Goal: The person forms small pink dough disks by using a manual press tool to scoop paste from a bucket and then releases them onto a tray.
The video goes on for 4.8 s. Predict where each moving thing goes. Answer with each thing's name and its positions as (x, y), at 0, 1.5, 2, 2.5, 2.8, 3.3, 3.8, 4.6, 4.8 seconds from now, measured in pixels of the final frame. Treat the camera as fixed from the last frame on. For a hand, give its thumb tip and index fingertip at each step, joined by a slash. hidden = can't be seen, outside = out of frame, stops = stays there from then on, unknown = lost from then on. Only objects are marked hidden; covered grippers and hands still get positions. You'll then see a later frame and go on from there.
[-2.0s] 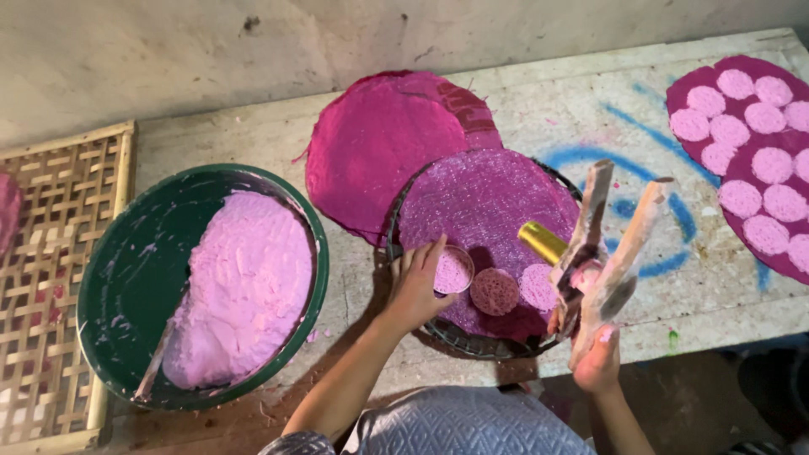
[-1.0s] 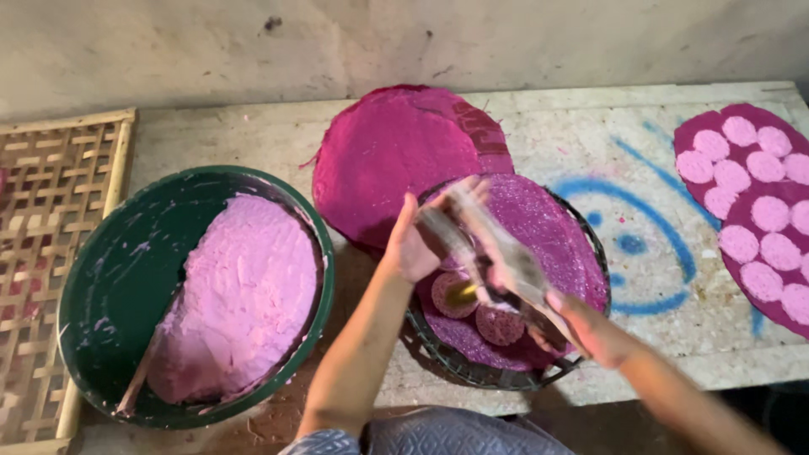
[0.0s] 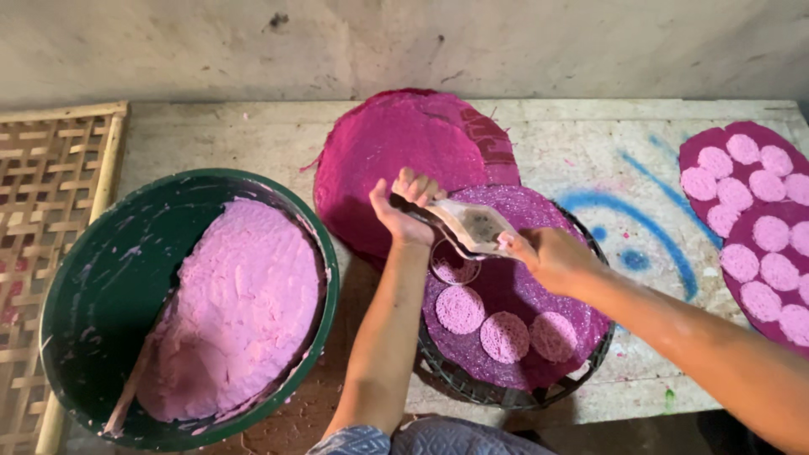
wooden dough press with brass nozzle: (475, 230) (494, 216) (576, 250) (615, 285) (625, 295) (631, 295) (644, 295) outside outside
small ring mold: (455, 262) (460, 262) (460, 264) (457, 263) (457, 264) (454, 260) (490, 216) (495, 220) (495, 220)
left hand: (381, 182)/(402, 191) (429, 227)/(441, 225) (441, 285)/(452, 255) (447, 287)/(456, 257) (452, 294)/(465, 262) (474, 283)/(442, 231) (521, 248)/(488, 178) outside (302, 447)/(312, 429)
right hand: (504, 238)/(512, 255) (533, 233)/(535, 263) (599, 282)/(559, 297) (639, 327)/(585, 329) (647, 334)/(589, 333) (648, 339)/(592, 337) (652, 346)/(602, 342) outside outside

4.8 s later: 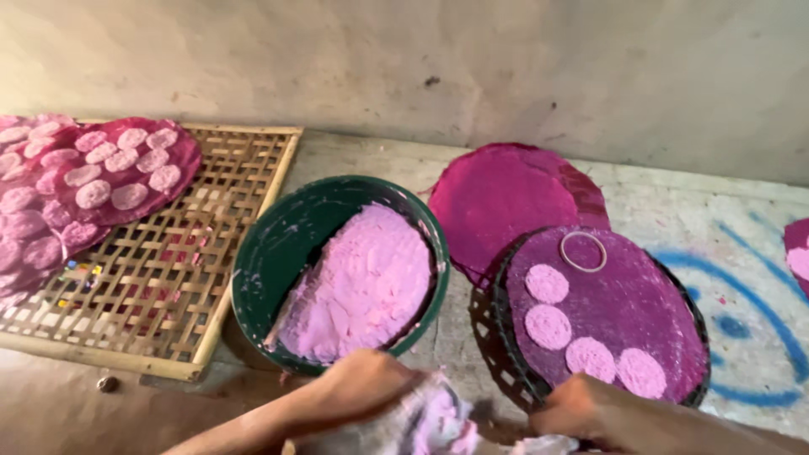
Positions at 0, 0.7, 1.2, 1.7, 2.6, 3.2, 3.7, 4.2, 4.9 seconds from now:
wooden dough press with brass nozzle: (436, 423) (341, 330) (319, 334) (322, 333) (317, 330) (325, 334) (318, 315) (291, 329) (274, 322)
left hand: (405, 393)/(411, 383) (324, 374)/(353, 350) (299, 377)/(335, 350) (303, 373)/(334, 349) (299, 368)/(329, 344) (310, 365)/(332, 339) (309, 349)/(326, 323) (281, 307)/(279, 277) (276, 307)/(265, 285)
right hand: outside/(554, 445) (404, 334)/(390, 309) (362, 349)/(338, 359) (363, 344)/(330, 347) (359, 354)/(351, 342) (390, 320)/(335, 316) (375, 313)/(327, 314) (417, 277)/(416, 263) (386, 324)/(395, 313)

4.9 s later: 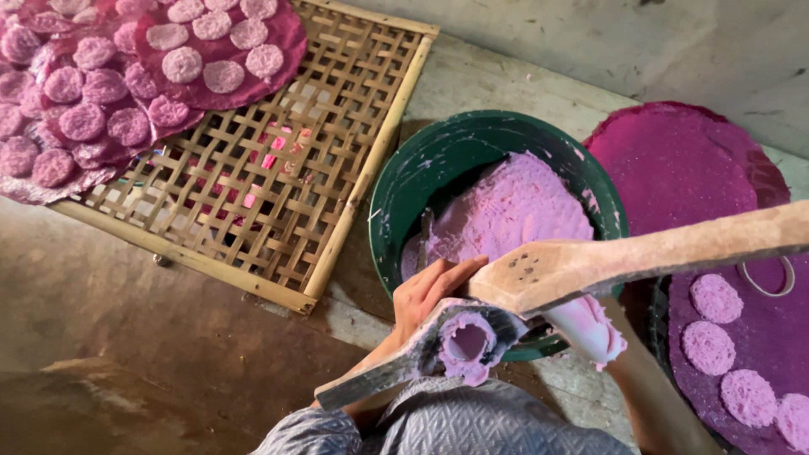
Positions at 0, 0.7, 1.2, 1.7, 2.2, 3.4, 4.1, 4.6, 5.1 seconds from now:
wooden dough press with brass nozzle: (480, 318) (420, 244) (401, 234) (396, 228) (389, 223) (407, 277) (400, 248) (426, 263) (436, 271)
flat wooden spatula stick: hidden hidden hidden (477, 243) (461, 345) hidden (427, 320) (449, 335) (461, 345)
left hand: (474, 296)/(476, 270) (443, 239)/(425, 208) (435, 242)/(402, 203) (419, 233)/(397, 203) (412, 229)/(395, 205) (397, 257)/(398, 217) (400, 285)/(408, 196) (426, 265)/(437, 205) (432, 288)/(452, 214)
right hand: (537, 309)/(545, 296) (536, 302)/(535, 289) (434, 284)/(426, 271) (506, 263)/(495, 250) (492, 386)/(474, 346) unknown

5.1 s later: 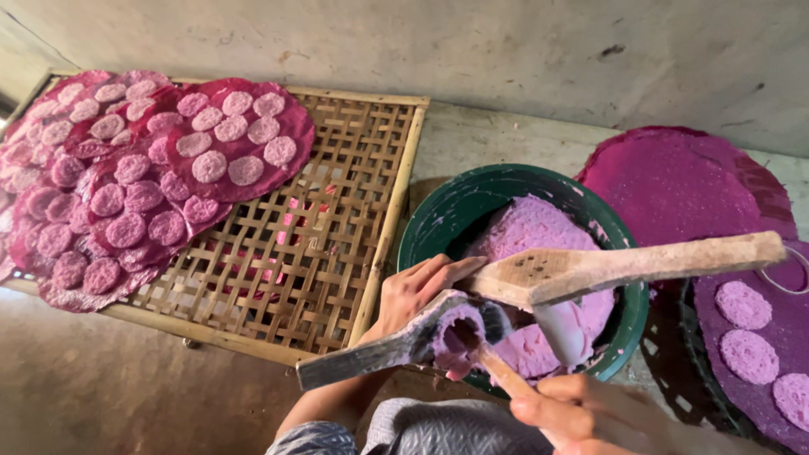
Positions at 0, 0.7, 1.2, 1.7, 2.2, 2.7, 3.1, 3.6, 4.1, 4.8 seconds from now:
wooden dough press with brass nozzle: (470, 311) (475, 313) (481, 313) (483, 308) (481, 311) (479, 308) (483, 299) (427, 214) (421, 225) (427, 231)
flat wooden spatula stick: (506, 377) (499, 382) (495, 386) (500, 367) (508, 382) (504, 378) (499, 356) (617, 299) (628, 330) (657, 303)
left hand: (470, 327)/(476, 258) (472, 302)/(483, 256) (475, 304)/(486, 259) (477, 309)/(480, 260) (476, 300)/(484, 253) (475, 301)/(478, 255) (477, 311)/(462, 270) (434, 272)/(469, 226) (432, 270)/(461, 222) (435, 278)/(471, 229)
right hand: (544, 433)/(568, 438) (534, 436)/(550, 444) (526, 438)/(535, 443) (544, 419)/(545, 416) (553, 448)/(546, 440) (536, 437)/(545, 434) (557, 427)/(533, 369) (727, 309)/(713, 316) (770, 354)/(750, 364) (781, 389)/(747, 345)

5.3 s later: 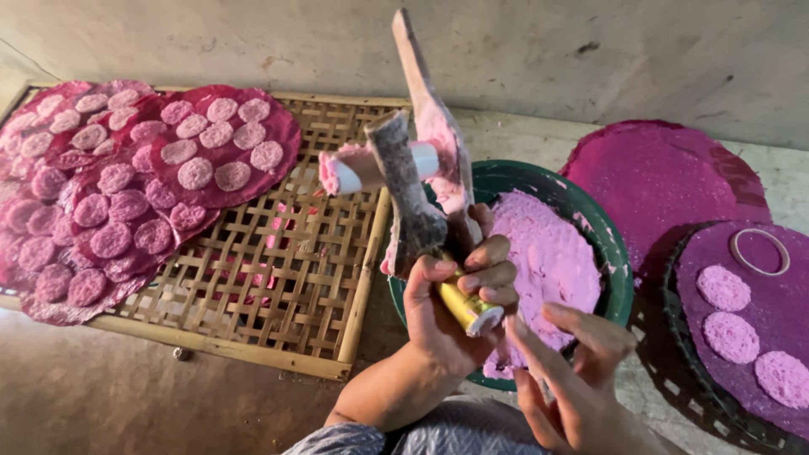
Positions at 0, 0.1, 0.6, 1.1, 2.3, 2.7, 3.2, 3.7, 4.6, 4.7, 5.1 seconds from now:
wooden dough press with brass nozzle: (430, 215) (426, 215) (425, 214) (419, 219) (418, 218) (400, 208) (420, 274) (415, 277) (423, 254) (435, 258) (457, 269)
flat wooden spatula stick: (546, 325) (524, 335) (525, 338) (523, 325) (509, 295) (514, 290) (558, 324) (543, 364) (533, 365) (544, 358) (531, 277)
left hand: (444, 269)/(476, 214) (442, 270)/(476, 215) (441, 270)/(476, 214) (437, 268)/(470, 213) (433, 268)/(463, 215) (422, 267)/(440, 220) (445, 280)/(434, 252) (439, 267)/(424, 242) (445, 265)/(430, 235) (448, 261)/(439, 232) (480, 292)/(479, 262)
right hand: (526, 366)/(512, 332) (523, 368)/(499, 332) (529, 375)/(490, 347) (525, 368)/(488, 339) (515, 358)/(483, 328) (529, 360)/(514, 349) (607, 350)/(588, 333) (572, 372)/(552, 359) (549, 372)/(531, 360) (586, 377)/(567, 369) (569, 298)/(565, 290)

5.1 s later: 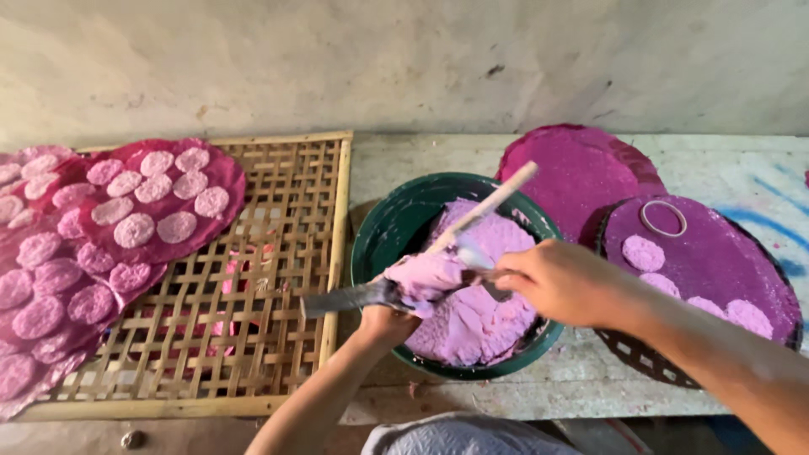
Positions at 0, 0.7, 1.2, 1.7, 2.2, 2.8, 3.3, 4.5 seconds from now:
wooden dough press with brass nozzle: (415, 278) (408, 283) (405, 278) (382, 253) (410, 232) (367, 206) (566, 315) outside
flat wooden spatula stick: (480, 272) (484, 295) (475, 288) (467, 242) (484, 262) (447, 302) (403, 315) (403, 315)
left hand: (439, 296)/(434, 269) (439, 306)/(431, 290) (430, 303)/(422, 262) (403, 266)/(387, 233) (424, 257)/(404, 213) (386, 239)/(380, 218) (523, 371)/(535, 348) (609, 211)/(598, 200)
right hand: (516, 285)/(512, 280) (538, 302)/(518, 288) (528, 303)/(517, 291) (510, 280)/(505, 258) (494, 301)/(482, 280) (473, 322)/(460, 297) (680, 263)/(624, 207) outside

